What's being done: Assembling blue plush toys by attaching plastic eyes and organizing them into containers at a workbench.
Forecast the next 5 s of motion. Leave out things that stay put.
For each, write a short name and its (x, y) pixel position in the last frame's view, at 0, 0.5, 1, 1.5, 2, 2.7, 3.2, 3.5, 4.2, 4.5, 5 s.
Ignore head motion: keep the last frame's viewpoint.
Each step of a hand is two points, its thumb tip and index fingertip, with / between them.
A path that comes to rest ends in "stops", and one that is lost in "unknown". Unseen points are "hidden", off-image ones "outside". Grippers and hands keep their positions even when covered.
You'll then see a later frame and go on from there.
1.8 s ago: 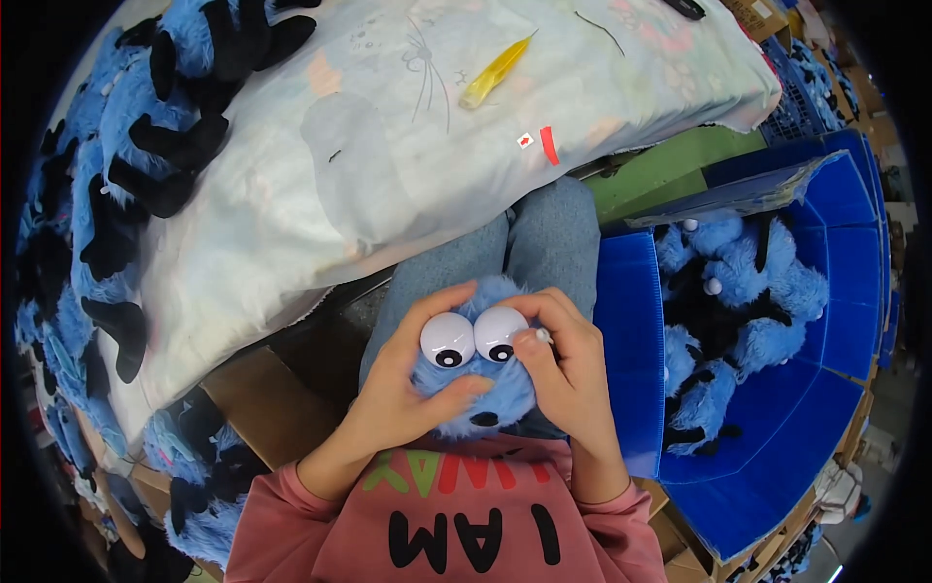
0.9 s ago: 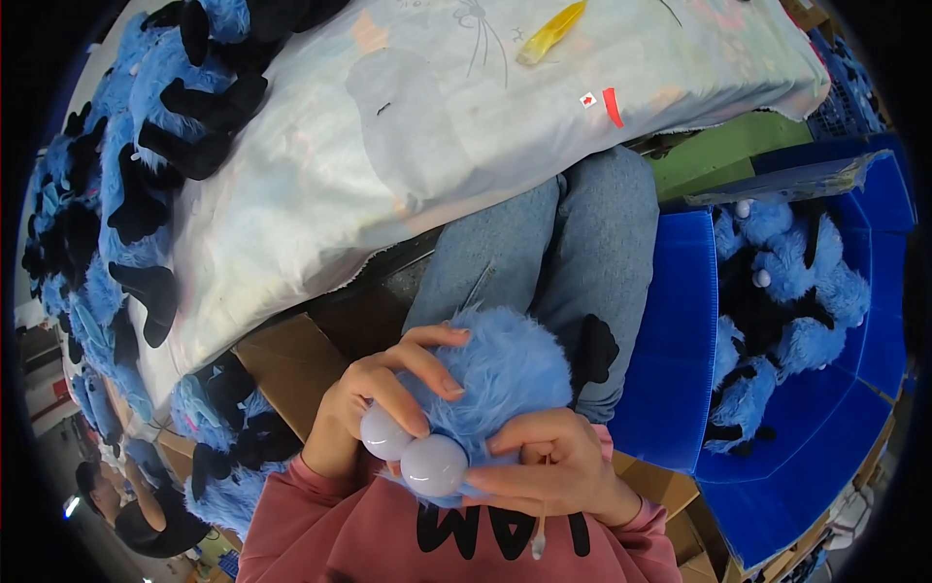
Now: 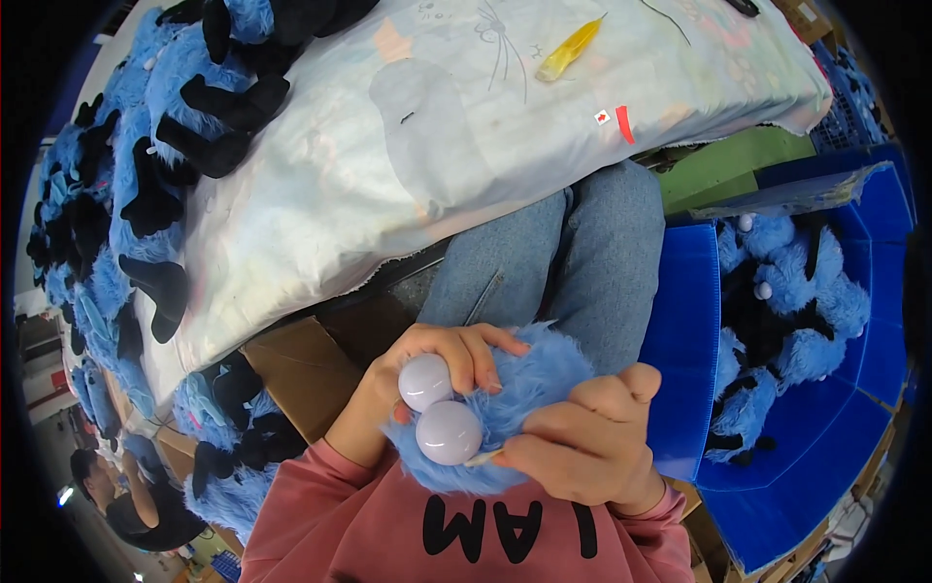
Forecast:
blue furry plush toy: (502, 401) (542, 439) (567, 347) (580, 334) (586, 328) (587, 324) (585, 320) (552, 304) (527, 265) (400, 196) (152, 116)
cotton swab: (491, 456) (637, 393) (743, 323) hidden hidden hidden (753, 389) (705, 314) (681, 313) hidden hidden
left hand: (396, 435)/(450, 400) (529, 565)/(533, 549) (600, 491)/(627, 469) (638, 407)/(651, 400) (654, 403)/(650, 407) (650, 404)/(650, 408) (640, 390)/(653, 384) (536, 335)/(524, 254) (502, 323)/(465, 234) (292, 263)/(239, 181) (106, 119)/(97, 112)
right hand: (498, 451)/(511, 448) (646, 513)/(638, 465) (724, 288)/(696, 290) (751, 342)/(738, 334) (693, 406)/(711, 423) (687, 406)/(703, 420) (752, 380)/(732, 369) (677, 315)/(664, 272) (619, 308)/(627, 256) (680, 307)/(679, 263) (829, 339)/(828, 313)

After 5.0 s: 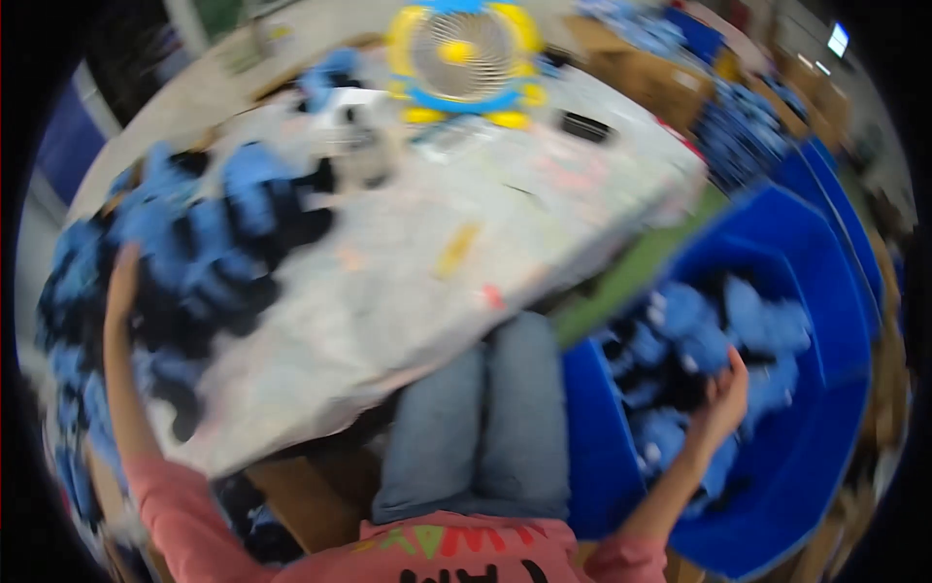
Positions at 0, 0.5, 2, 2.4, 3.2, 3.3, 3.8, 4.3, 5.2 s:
blue furry plush toy: (157, 255) (182, 217) (152, 253) stops
blue furry plush toy: (660, 437) (645, 436) (482, 468) (463, 435) (517, 430) (525, 435) (499, 468) (446, 480) (448, 424)
cotton swab: hidden hidden hidden (538, 436) (609, 452) (625, 439) (600, 500) (535, 536) (524, 472)
left hand: (134, 250)/(123, 237) (191, 292)/(188, 256) (434, 461)/(425, 384) (465, 464)/(464, 390) (551, 497)/(531, 453) (568, 497)/(551, 461) (516, 531)/(497, 516) (418, 526)/(405, 494) (419, 414)/(440, 410)
right hand: (736, 370)/(730, 350) (636, 418)/(652, 415) (493, 409)/(487, 381) (482, 452)/(491, 408) (549, 490)/(554, 438) (595, 479)/(579, 436) (550, 537)/(541, 488) (467, 553)/(456, 520) (491, 448)/(471, 462)

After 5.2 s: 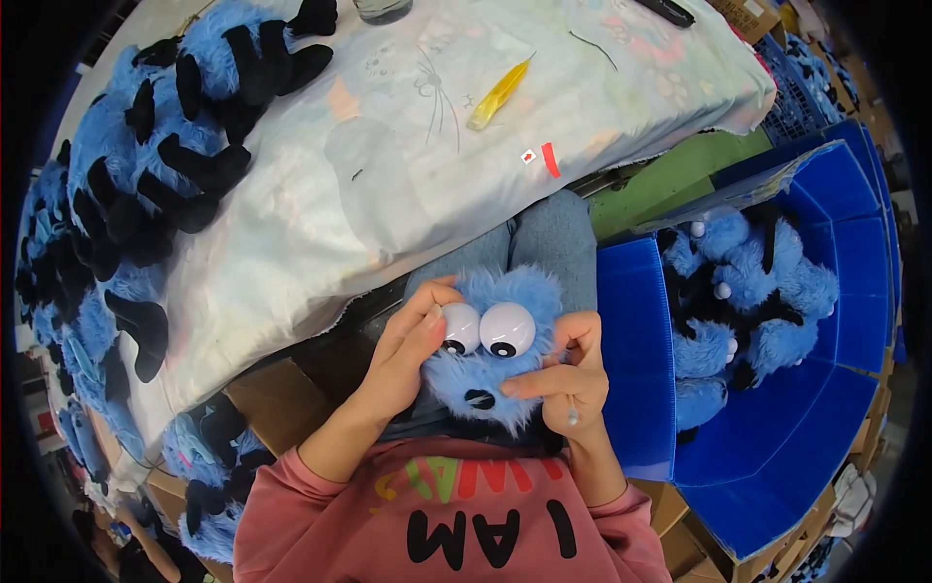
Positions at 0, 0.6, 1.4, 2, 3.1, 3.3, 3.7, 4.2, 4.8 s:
blue furry plush toy: (492, 350) (480, 332) (508, 374) (564, 369) (133, 273) (48, 272) (105, 257) hidden hidden
cotton swab: (571, 408) (583, 320) hidden hidden hidden hidden hidden hidden hidden
left hand: (436, 318)/(463, 311) (455, 375)/(442, 316) (440, 367)/(442, 313) (482, 402)/(500, 394) (101, 292)/(111, 260) unknown
right hand: (528, 369)/(504, 391) (544, 327)/(541, 289) (550, 375)/(564, 353) (559, 324)/(561, 284) (649, 314)/(631, 274) (691, 312)/(678, 287) (754, 319)/(755, 304) (683, 255)/(681, 256) (692, 227)/(687, 220)

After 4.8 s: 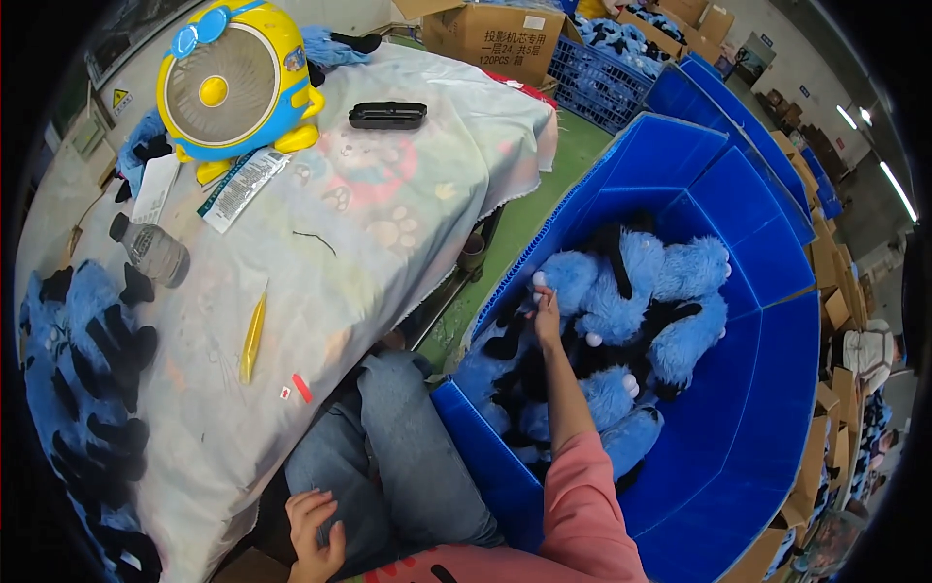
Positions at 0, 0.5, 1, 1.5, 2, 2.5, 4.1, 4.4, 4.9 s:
blue furry plush toy: (565, 281) (585, 344) (527, 406) hidden outside (258, 564) (326, 539) (324, 548) (339, 552)
cotton swab: hidden hidden hidden outside (412, 556) outside (434, 508) (404, 523) (408, 551)
left hand: (342, 528)/(337, 509) (375, 504)/(374, 484) unknown
right hand: (542, 293)/(536, 287) (609, 334)/(616, 319) (536, 366)/(546, 351) outside (350, 571)/(331, 523) (330, 575)/(306, 571) (387, 513)/(389, 477) (370, 536)/(368, 497) (394, 556)/(395, 547)

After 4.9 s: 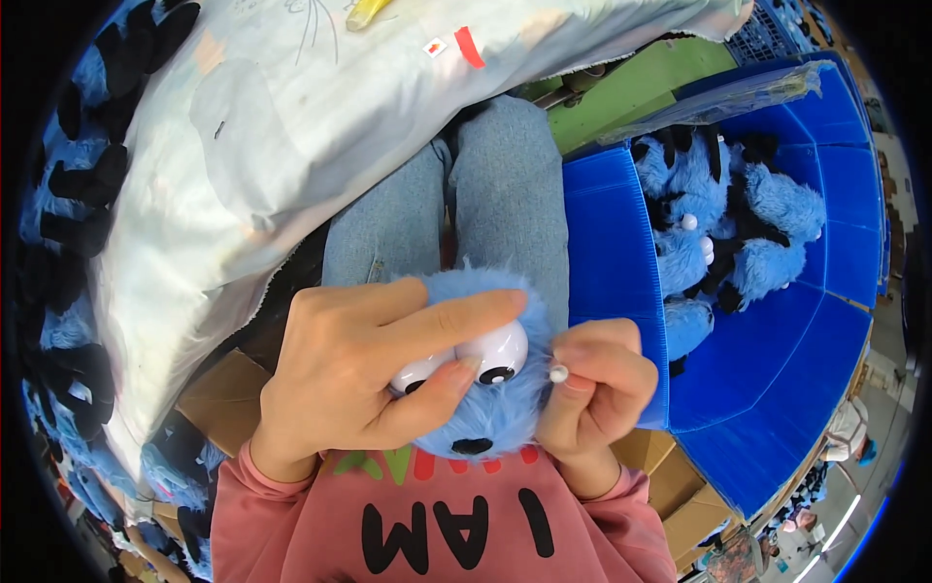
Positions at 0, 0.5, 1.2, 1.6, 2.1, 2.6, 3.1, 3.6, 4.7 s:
blue furry plush toy: (473, 364) (476, 369) (469, 369) (476, 355) (484, 339) (491, 375) (480, 368) (470, 365) (485, 337)
cotton swab: (559, 373) (522, 390) (504, 388) (502, 386) (594, 308) (683, 418) (678, 445) (630, 442) (609, 428)
left hand: (454, 362)/(483, 308) (441, 384)/(471, 318) (438, 379)/(466, 318) unknown
right hand: (523, 381)/(542, 364) (538, 397)/(526, 396) (527, 398)/(512, 395) (526, 400)/(519, 395) (511, 376)/(543, 281) (632, 445)/(598, 385) (670, 476)/(617, 418) (603, 465)/(596, 411) (620, 427)/(627, 442)

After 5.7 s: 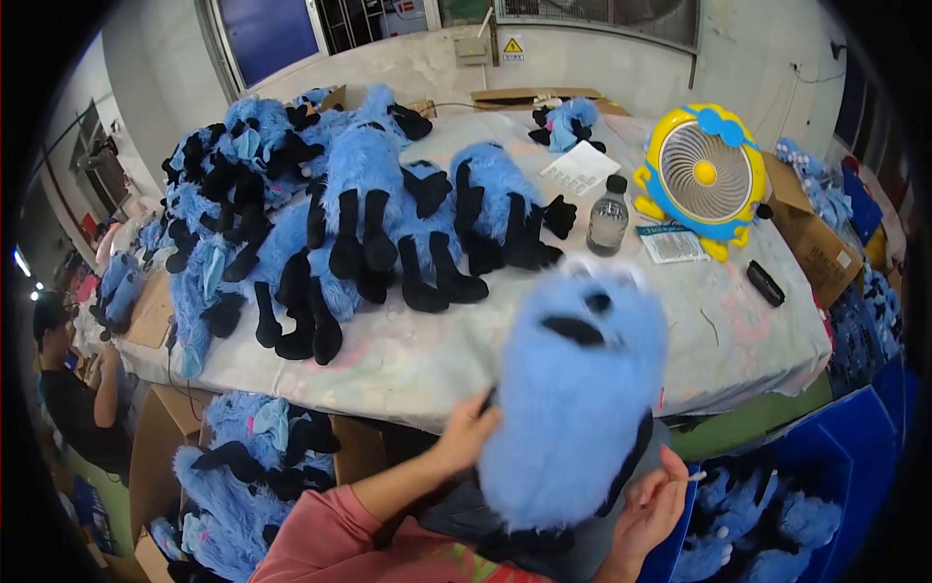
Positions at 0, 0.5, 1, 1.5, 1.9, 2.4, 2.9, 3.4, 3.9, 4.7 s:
blue furry plush toy: (575, 401) (420, 170) hidden hidden hidden hidden hidden hidden hidden hidden
blue furry plush toy: (746, 506) (746, 506) (746, 504) (755, 509) (795, 538) (586, 531) (604, 534) (606, 538) (596, 526) (600, 508)
cotton swab: (689, 480) hidden hidden hidden hidden (672, 521) (670, 545) (664, 533) (662, 548) (702, 556)
left hand: (501, 408)/(505, 380) (428, 155)/(434, 132) (438, 270)/(462, 246) (522, 423)/(548, 405) (665, 523)/(716, 470) (547, 542)/(585, 480) (589, 541)/(625, 498) (586, 549)/(628, 502) (584, 537)/(609, 506) outside
right hand: (677, 480)/(664, 456) (799, 524)/(800, 508) (723, 529)/(736, 532) (750, 526)/(765, 527) unknown

